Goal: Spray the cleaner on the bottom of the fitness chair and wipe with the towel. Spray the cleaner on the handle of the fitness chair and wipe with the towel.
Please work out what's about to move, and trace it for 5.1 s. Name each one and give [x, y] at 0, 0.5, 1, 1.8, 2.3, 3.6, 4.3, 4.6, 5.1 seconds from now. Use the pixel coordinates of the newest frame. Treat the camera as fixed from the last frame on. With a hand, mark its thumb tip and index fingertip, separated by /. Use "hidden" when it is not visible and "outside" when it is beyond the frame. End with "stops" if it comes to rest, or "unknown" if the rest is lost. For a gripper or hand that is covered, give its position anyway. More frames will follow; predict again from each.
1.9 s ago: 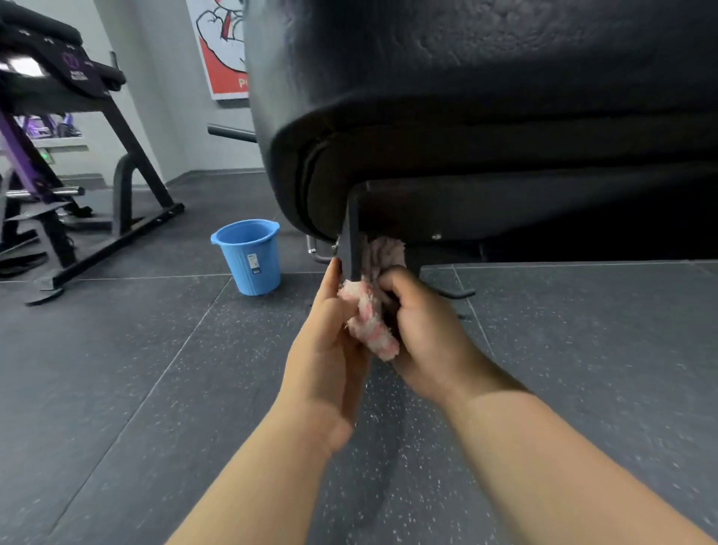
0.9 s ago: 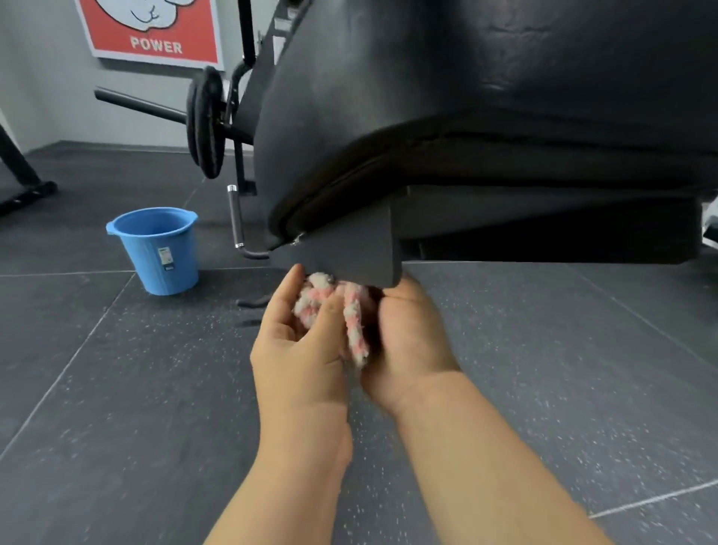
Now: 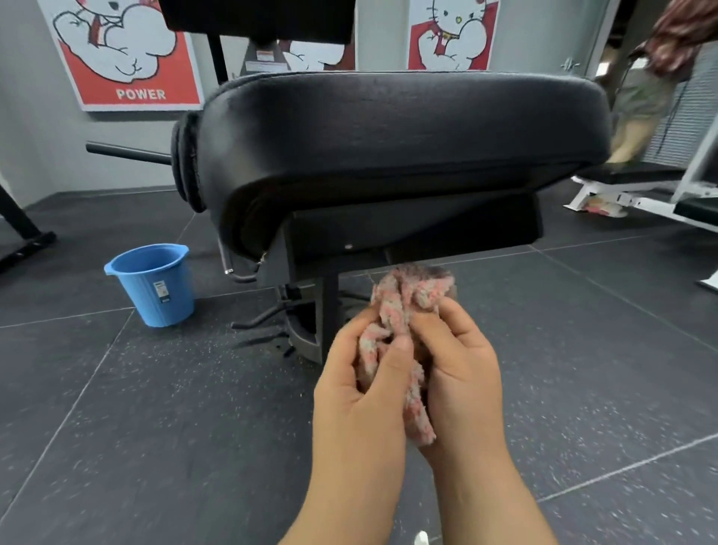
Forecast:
pink and grey towel: [402, 326] [478, 235] [482, 236] [428, 388] [407, 529] [197, 423] outside outside [149, 318]
small clear spray bottle: [421, 541] [421, 541] [421, 541] [421, 541] outside [304, 382] [81, 313] [91, 296] [157, 319]
left hand: [404, 334]/[399, 296] [499, 238]/[514, 235] [496, 248]/[509, 258] [410, 390]/[428, 377] [401, 529]/[417, 537] [210, 418]/[234, 409] outside outside [173, 313]/[162, 307]
right hand: [394, 311]/[386, 313] [552, 220]/[523, 207] [497, 246]/[503, 264] [456, 360]/[441, 351] outside/[415, 536] [246, 427]/[257, 380] [39, 258]/[72, 398] [32, 233]/[100, 388] [100, 229]/[142, 330]

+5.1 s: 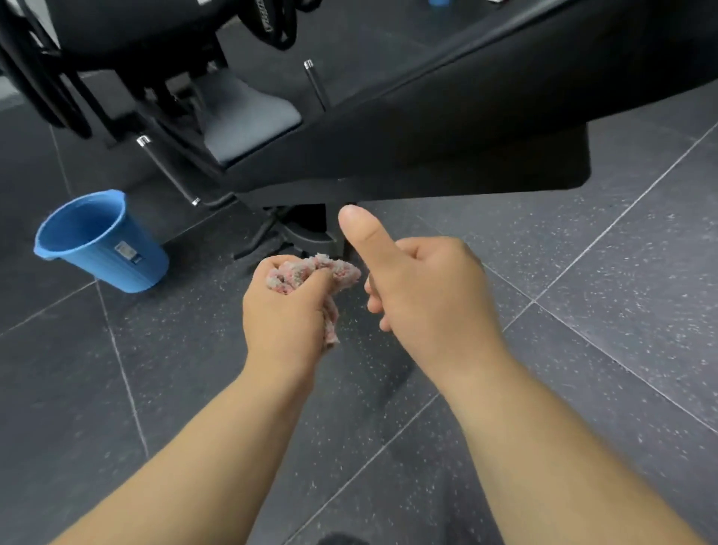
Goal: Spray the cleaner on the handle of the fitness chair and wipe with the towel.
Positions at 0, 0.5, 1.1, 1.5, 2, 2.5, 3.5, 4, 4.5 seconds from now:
pink and grey towel: [316, 281] [302, 289] [346, 287] [317, 285] [236, 283] [163, 273] [190, 244] [196, 242] [223, 293]
small clear spray bottle: [423, 302] [360, 308] [424, 287] [357, 290] hidden hidden hidden hidden [262, 292]
left hand: [339, 267]/[319, 265] [321, 283]/[310, 273] [361, 279]/[352, 271] [330, 276]/[324, 272] [245, 275]/[238, 271] [170, 269]/[164, 264] [196, 240]/[191, 237] [200, 239]/[197, 237] [221, 293]/[223, 282]
right hand: [347, 207]/[376, 294] [365, 220]/[375, 277] [429, 221]/[428, 267] [354, 241]/[373, 275] [267, 224]/[284, 269] [215, 222]/[233, 258] [203, 206]/[223, 229] [216, 207]/[227, 230] [252, 297]/[258, 292]

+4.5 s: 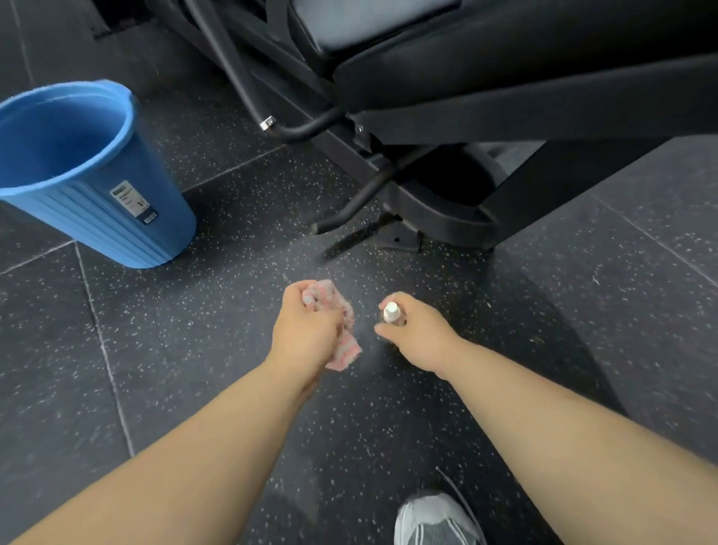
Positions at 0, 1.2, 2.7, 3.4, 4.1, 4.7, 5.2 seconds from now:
pink and grey towel: [334, 319] [365, 123] [412, 139] [483, 108] [470, 79] [517, 98] outside
small clear spray bottle: [393, 316] [414, 368] stops
left hand: [332, 319]/[332, 294] [357, 133]/[374, 118] [419, 177]/[437, 163] [488, 126]/[508, 93] [517, 100]/[506, 93] [534, 109]/[517, 115] outside
right hand: [376, 324]/[381, 314] [460, 166]/[469, 125] [469, 183]/[462, 136] [614, 192]/[694, 116] [668, 208]/outside [630, 180]/[644, 144] outside

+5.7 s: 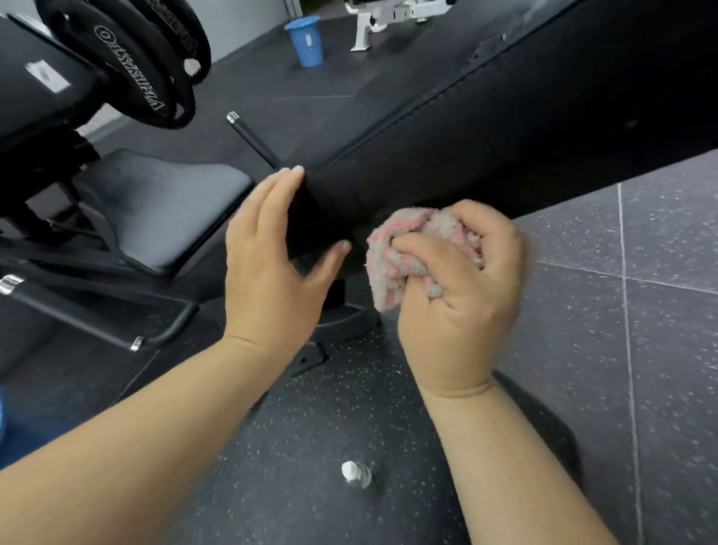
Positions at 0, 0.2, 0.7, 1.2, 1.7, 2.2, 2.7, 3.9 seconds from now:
pink and grey towel: [415, 249] [392, 258] [468, 248] [409, 234] [478, 224] [414, 228] [354, 250] [546, 215]
left hand: [339, 245]/[299, 176] [331, 203]/[324, 199] [387, 250]/[396, 253] [298, 245]/[306, 157] [300, 261]/[302, 167] [283, 260]/[289, 177] [286, 259]/[294, 174] [484, 155]/outside
right hand: [433, 238]/[402, 235] [425, 251]/[424, 233] [475, 268]/[486, 217] [416, 239]/[401, 216] [472, 233]/[476, 195] [398, 213]/[391, 213] [354, 247]/[339, 243] [561, 180]/[560, 168]

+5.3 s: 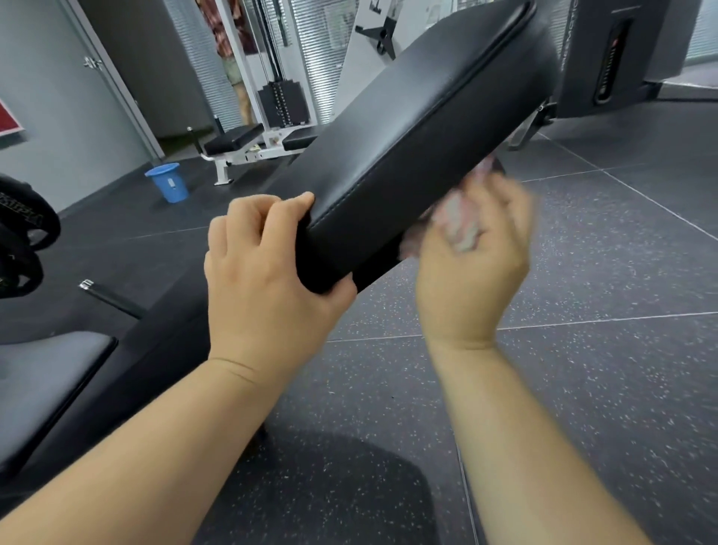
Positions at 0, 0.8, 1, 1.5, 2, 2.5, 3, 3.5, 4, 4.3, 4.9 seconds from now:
pink and grey towel: [451, 219] [399, 266] [412, 257] [341, 306] [229, 381] [254, 530] outside outside outside hidden outside
left hand: [348, 270]/[302, 199] [321, 258]/[304, 192] [305, 260]/[313, 183] [185, 345]/[200, 294] [133, 413]/[133, 363] outside/[223, 541] outside outside outside unknown
right hand: [445, 212]/[460, 173] [393, 247]/[395, 234] [405, 240]/[412, 217] [338, 292]/[348, 276] [231, 377]/[233, 353] [260, 520]/[243, 508] [265, 531]/[243, 528] outside outside unknown

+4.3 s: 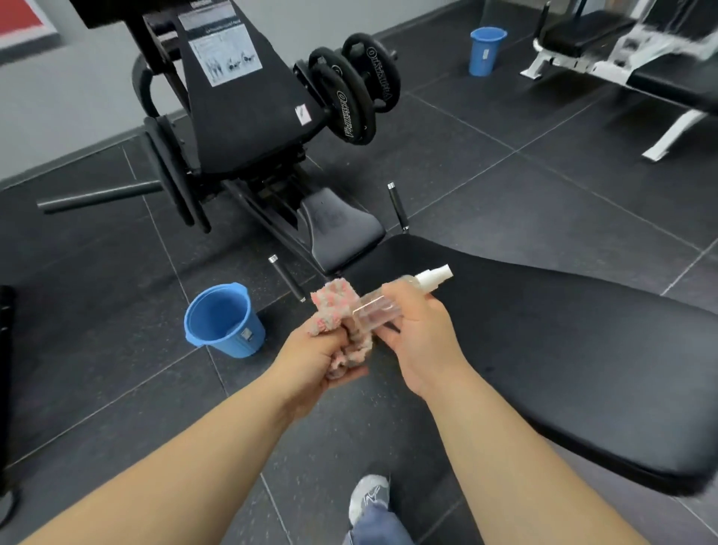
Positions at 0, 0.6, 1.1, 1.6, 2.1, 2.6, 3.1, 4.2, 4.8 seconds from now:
pink and grey towel: [339, 320] outside outside [616, 178] [539, 182] [457, 237] [429, 271] [428, 280] [427, 283]
small clear spray bottle: [393, 301] outside outside [657, 153] [534, 162] [449, 224] [415, 249] [403, 265] [409, 265]
left hand: [349, 339]/[365, 321] outside outside [630, 190]/[620, 178] [556, 186]/[544, 180] [464, 235]/[462, 236] [435, 272]/[433, 273] [434, 282]/[428, 279] [431, 285]/[426, 281]
right hand: [377, 289]/[377, 294] outside outside [666, 128]/[649, 128] [545, 144]/[527, 146] [453, 212]/[442, 214] [430, 244]/[416, 246] [418, 257]/[404, 259] [422, 257]/[410, 261]

